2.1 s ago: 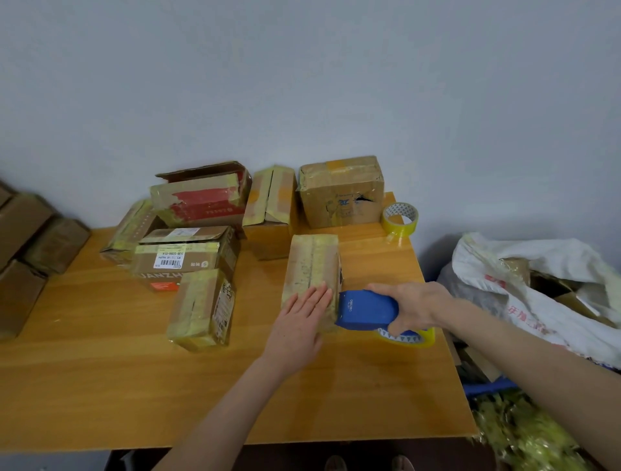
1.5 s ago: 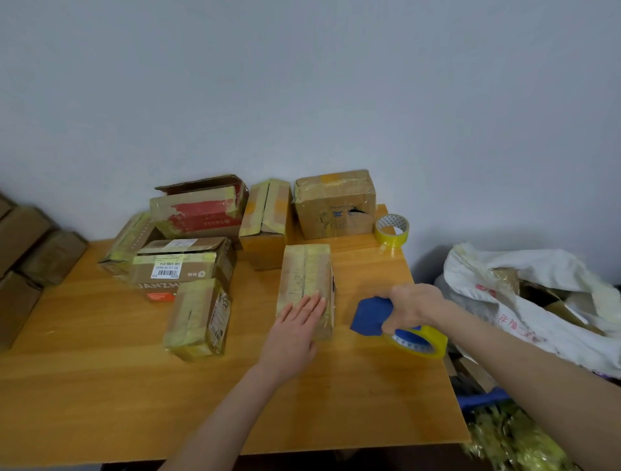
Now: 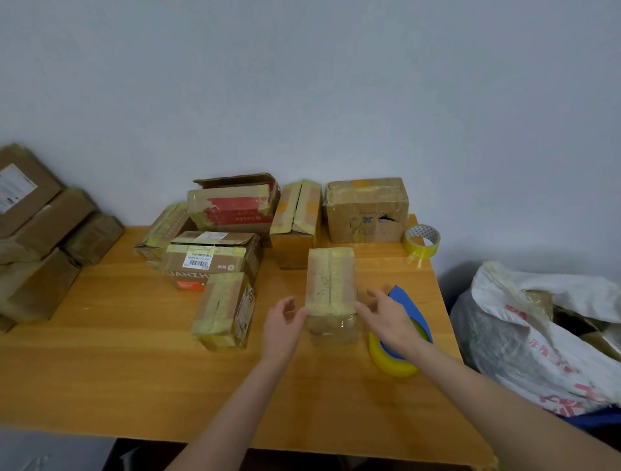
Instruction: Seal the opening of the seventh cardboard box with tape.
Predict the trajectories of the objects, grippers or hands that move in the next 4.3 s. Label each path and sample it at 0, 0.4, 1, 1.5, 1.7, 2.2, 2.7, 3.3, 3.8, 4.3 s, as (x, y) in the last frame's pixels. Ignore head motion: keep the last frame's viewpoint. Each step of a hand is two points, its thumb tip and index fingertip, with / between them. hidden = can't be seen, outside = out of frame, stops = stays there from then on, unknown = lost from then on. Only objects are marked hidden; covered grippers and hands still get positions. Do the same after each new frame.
oblong taped cardboard box with handwriting: (331, 290) (332, 290) (335, 287) (333, 286) (334, 288) (311, 295) (280, 311) (196, 270) (97, 272) (94, 284)
small taped cardboard box with side label: (224, 310) (224, 310) (224, 310) (224, 310) (224, 310) (224, 310) (235, 310) (129, 274) (36, 279) (41, 291)
left hand: (306, 307)/(294, 296) (315, 315)/(306, 302) (336, 318)/(306, 281) (318, 299)/(311, 283) (309, 293)/(311, 293) (210, 317)/(190, 309) (220, 323)/(220, 326) (93, 296)/(103, 296) outside outside/(9, 269)
right hand: (354, 300)/(367, 288) (348, 312)/(354, 285) (336, 315)/(353, 294) (338, 311)/(352, 296) (343, 301)/(353, 292) (321, 308)/(335, 299) (269, 323)/(287, 323) (186, 288)/(197, 283) (70, 282)/(93, 274) (59, 287)/(84, 280)

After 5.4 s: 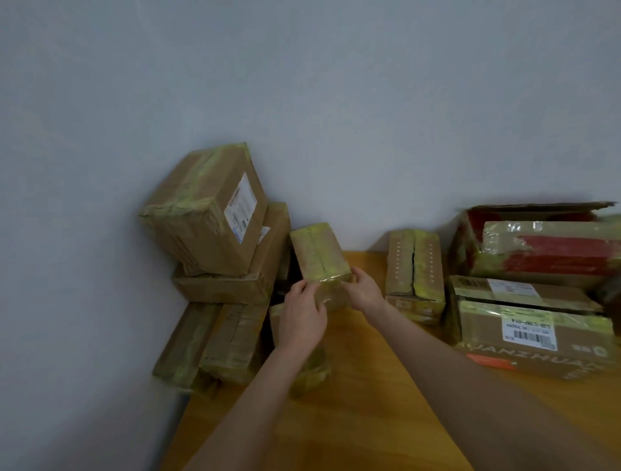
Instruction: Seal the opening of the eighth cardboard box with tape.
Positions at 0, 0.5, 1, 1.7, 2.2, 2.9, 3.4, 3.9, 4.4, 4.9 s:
brown printed cardboard box with white barcode label: (529, 325) (521, 328) (509, 323) outside outside outside outside outside outside outside
left hand: (321, 297)/(319, 276) (420, 316)/(419, 296) (506, 336)/(469, 307) outside outside outside outside outside outside outside
right hand: (338, 284)/(345, 273) (454, 308)/(457, 289) (596, 345)/(605, 325) outside outside outside outside outside outside outside

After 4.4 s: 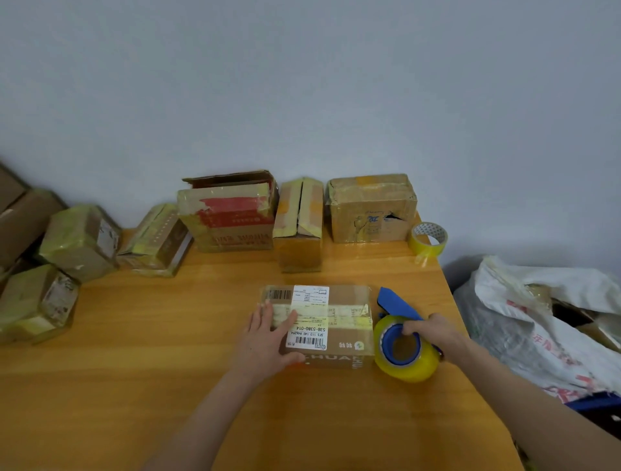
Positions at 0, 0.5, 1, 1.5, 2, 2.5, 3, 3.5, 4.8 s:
blue tape dispenser with yellow tape roll: (405, 339) (367, 280) (332, 293) (330, 294) (317, 296) (329, 300) (331, 300) (326, 301) (357, 306)
brown printed cardboard box with white barcode label: (318, 324) (315, 325) (312, 332) (312, 332) (312, 332) (312, 332) (312, 332) (315, 331) (301, 327)
left hand: (305, 355)/(295, 305) (301, 354)/(296, 308) (259, 289)/(266, 297) (266, 282)/(279, 291) (264, 289)/(267, 293) (233, 304)/(232, 316) (238, 315)/(227, 298) (302, 353)/(284, 305) (289, 332)/(283, 299)
right hand: (403, 334)/(418, 336) (367, 293)/(366, 260) (333, 314)/(327, 275) (333, 316)/(326, 276) (317, 313)/(307, 275) (325, 312)/(318, 275) (325, 309)/(319, 275) (319, 314)/(310, 273) (346, 313)/(333, 280)

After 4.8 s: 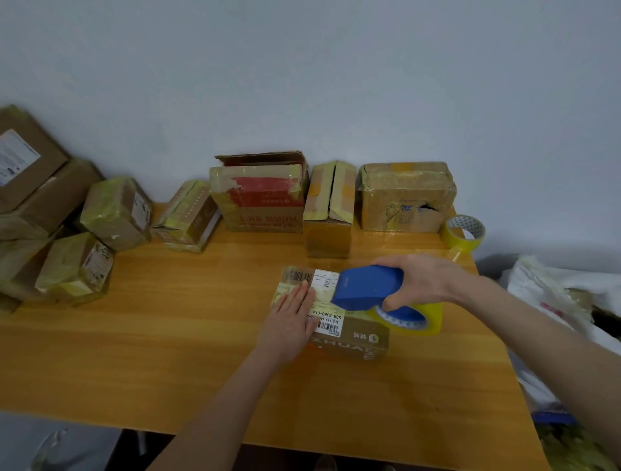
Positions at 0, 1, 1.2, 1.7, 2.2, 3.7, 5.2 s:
blue tape dispenser with yellow tape roll: (386, 296) (383, 297) (408, 297) (405, 304) (402, 311) (419, 330) (427, 294)
brown printed cardboard box with white barcode label: (330, 313) (318, 308) (318, 307) (318, 306) (310, 308) (314, 308) (335, 306)
left hand: (318, 316)/(312, 283) (328, 315)/(325, 284) (326, 316)/(323, 285) (355, 314)/(349, 286) (342, 322)/(334, 289) (370, 314)/(366, 288) (349, 362)/(347, 306)
right hand: (379, 303)/(366, 268) (374, 306)/(369, 269) (400, 305)/(392, 277) (401, 316)/(390, 284) (401, 325)/(389, 293) (419, 342)/(405, 308) (418, 290)/(428, 276)

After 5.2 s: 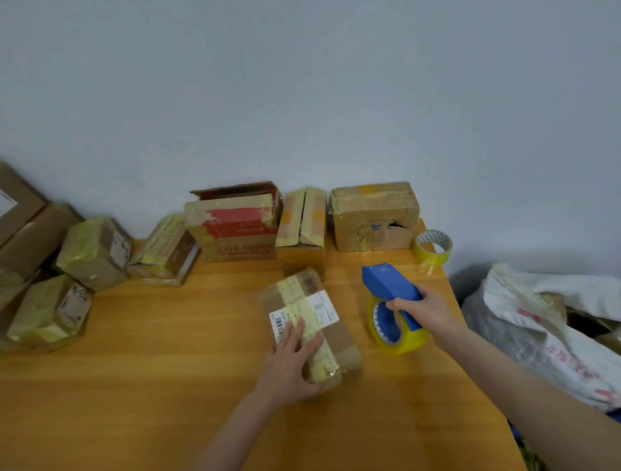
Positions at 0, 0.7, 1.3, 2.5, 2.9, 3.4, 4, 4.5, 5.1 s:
blue tape dispenser with yellow tape roll: (396, 309) (400, 297) (385, 283) (354, 318) (352, 330) (410, 358) (427, 358) (398, 360) (407, 366)
brown printed cardboard box with white barcode label: (310, 328) (321, 318) (327, 315) (322, 321) stops
left hand: (325, 385)/(321, 328) (348, 363)/(333, 311) (347, 341)/(341, 303) (306, 304)/(311, 311) (300, 317)/(303, 318) (263, 340)/(265, 350) (272, 348)/(272, 356) (273, 346)/(274, 354) (349, 372)/(353, 335)
right hand: (386, 306)/(396, 291) (389, 294)/(405, 277) (386, 290)/(388, 262) (356, 340)/(348, 287) (360, 353)/(350, 300) (418, 375)/(400, 331) (434, 378)/(416, 329) (405, 379)/(391, 334) (404, 385)/(397, 336)

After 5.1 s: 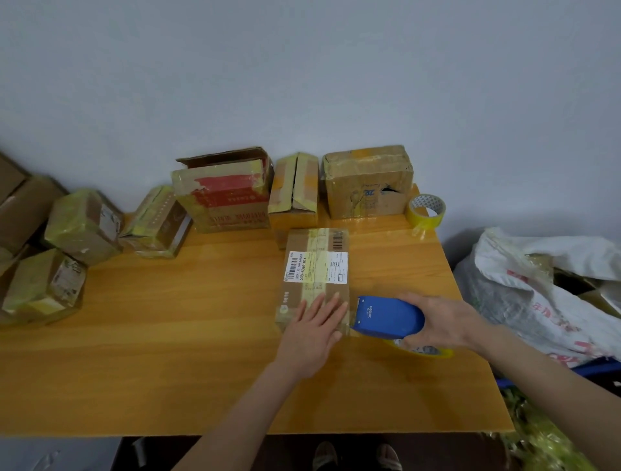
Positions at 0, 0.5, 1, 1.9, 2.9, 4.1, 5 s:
blue tape dispenser with yellow tape roll: (399, 323) (411, 332) (407, 336) (388, 293) stops
left hand: (343, 330)/(346, 296) (339, 324)/(337, 306) (338, 329)/(337, 311) (334, 312)/(332, 286) (285, 317)/(281, 314) (303, 329)/(281, 286) (301, 295)/(293, 274)
right hand: (396, 340)/(390, 296) (414, 347)/(400, 310) (387, 338)/(392, 318) (394, 279)/(405, 271) (339, 314)/(352, 286) (337, 323)/(348, 290) (329, 329)/(327, 297)

